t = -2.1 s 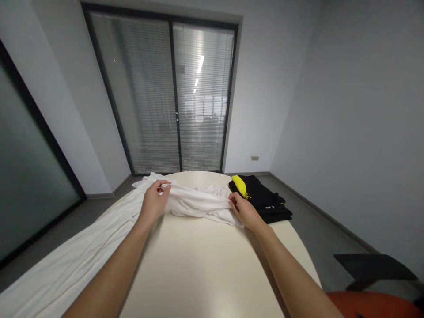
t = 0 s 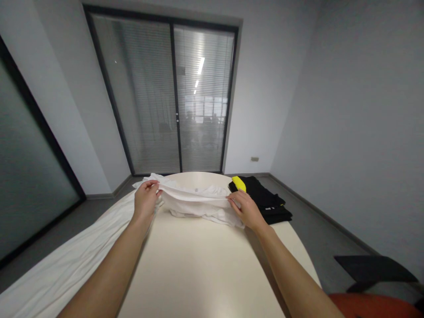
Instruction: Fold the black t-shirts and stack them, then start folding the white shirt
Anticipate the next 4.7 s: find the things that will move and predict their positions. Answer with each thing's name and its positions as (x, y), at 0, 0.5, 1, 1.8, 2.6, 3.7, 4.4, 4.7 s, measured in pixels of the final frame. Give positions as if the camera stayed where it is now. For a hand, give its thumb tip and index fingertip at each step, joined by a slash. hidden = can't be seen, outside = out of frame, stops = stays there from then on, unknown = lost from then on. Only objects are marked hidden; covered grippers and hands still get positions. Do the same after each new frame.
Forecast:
white t-shirt: (196, 202) (194, 230) (195, 244) (195, 233) (202, 247) (204, 244) (204, 235) (203, 250)
left hand: (160, 184)/(157, 182) (148, 181)/(151, 181) (184, 193)/(182, 199) (210, 218)/(207, 221) outside outside/(254, 317) (223, 272)/(220, 258) (189, 215)/(186, 204)
right hand: (230, 201)/(226, 201) (224, 275)/(207, 262) (230, 269)/(222, 258) (219, 229)/(213, 207) (229, 213)/(231, 205) (234, 207)/(231, 195) (218, 218)/(218, 205) (216, 221)/(217, 209)

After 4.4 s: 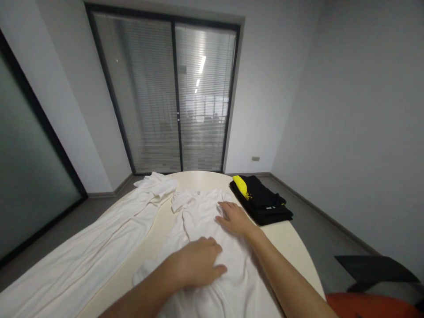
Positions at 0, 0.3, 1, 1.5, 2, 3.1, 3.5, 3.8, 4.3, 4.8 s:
white t-shirt: (205, 234) (204, 248) (202, 250) (202, 250) (199, 246) (200, 242) (200, 242) (200, 246) (198, 245) (207, 234)
pile of white shirts: (99, 247) (99, 247) (99, 247) (99, 247) (99, 247) (97, 236) (96, 245) stops
left hand: (224, 270)/(222, 257) (191, 213)/(188, 203) (178, 211)/(174, 196) (167, 217)/(172, 213) (169, 208)/(170, 204) (157, 205)/(152, 204) (164, 204)/(157, 199) (165, 214)/(159, 203) stops
right hand: (219, 217)/(219, 204) (217, 220)/(218, 208) (223, 214)/(225, 205) (216, 216)/(223, 205) (214, 208)/(220, 198) (214, 205)/(219, 195) (215, 204)/(218, 194) (208, 206)/(211, 198) (196, 208)/(205, 198) (164, 263)/(168, 246)

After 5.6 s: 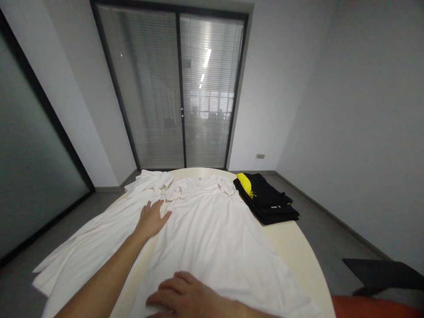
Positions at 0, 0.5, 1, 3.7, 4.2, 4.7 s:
white t-shirt: (209, 242) (209, 242) (206, 239) (204, 236) (198, 240) (195, 240)
left hand: (169, 211)/(162, 201) (168, 211)/(162, 201) (165, 211)/(161, 201) (162, 203)/(164, 201) (156, 198)/(156, 198) (142, 198)/(139, 190)

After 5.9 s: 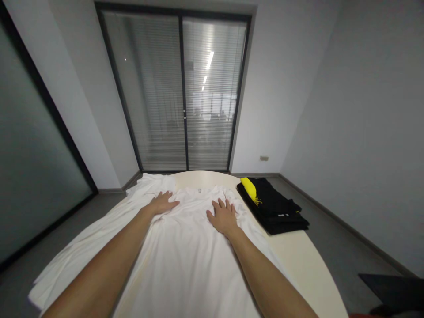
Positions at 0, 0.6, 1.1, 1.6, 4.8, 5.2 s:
left hand: (179, 203)/(173, 193) (178, 192)/(177, 194) (167, 188)/(159, 186) (165, 202)/(157, 196) (139, 208)/(123, 204) (135, 205)/(134, 197)

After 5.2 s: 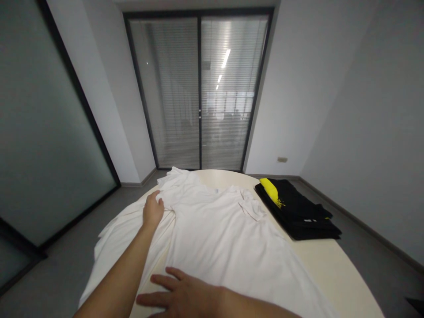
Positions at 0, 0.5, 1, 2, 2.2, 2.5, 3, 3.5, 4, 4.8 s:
left hand: (160, 198)/(158, 191) (170, 200)/(176, 184) (186, 210)/(199, 197) (175, 209)/(178, 204) (179, 213)/(179, 203) (176, 211)/(179, 207) (185, 205)/(186, 201) (183, 207)/(185, 201) stops
right hand: outside outside outside outside outside outside (207, 235)/(204, 233) (254, 199)/(254, 201) (279, 190)/(273, 184) (279, 185)/(279, 183)

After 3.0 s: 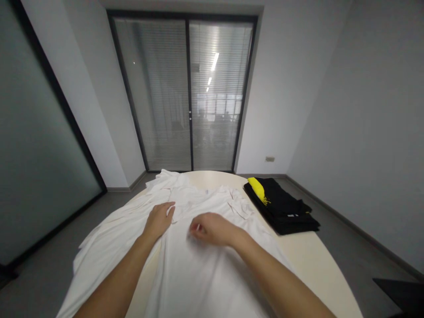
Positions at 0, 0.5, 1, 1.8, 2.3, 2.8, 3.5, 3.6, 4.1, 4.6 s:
white t-shirt: (211, 253) (210, 248) (213, 247) (213, 247) (213, 247) (213, 246) (214, 245) (214, 244) (212, 241) (212, 240)
right hand: (194, 237)/(192, 234) (241, 198)/(242, 200) (264, 188)/(258, 182) (264, 183)/(264, 182) (263, 189)/(266, 189) (258, 188)/(265, 191) (266, 184)/(266, 179) (259, 180)/(258, 175) (241, 187)/(242, 184) (242, 187)/(242, 186)

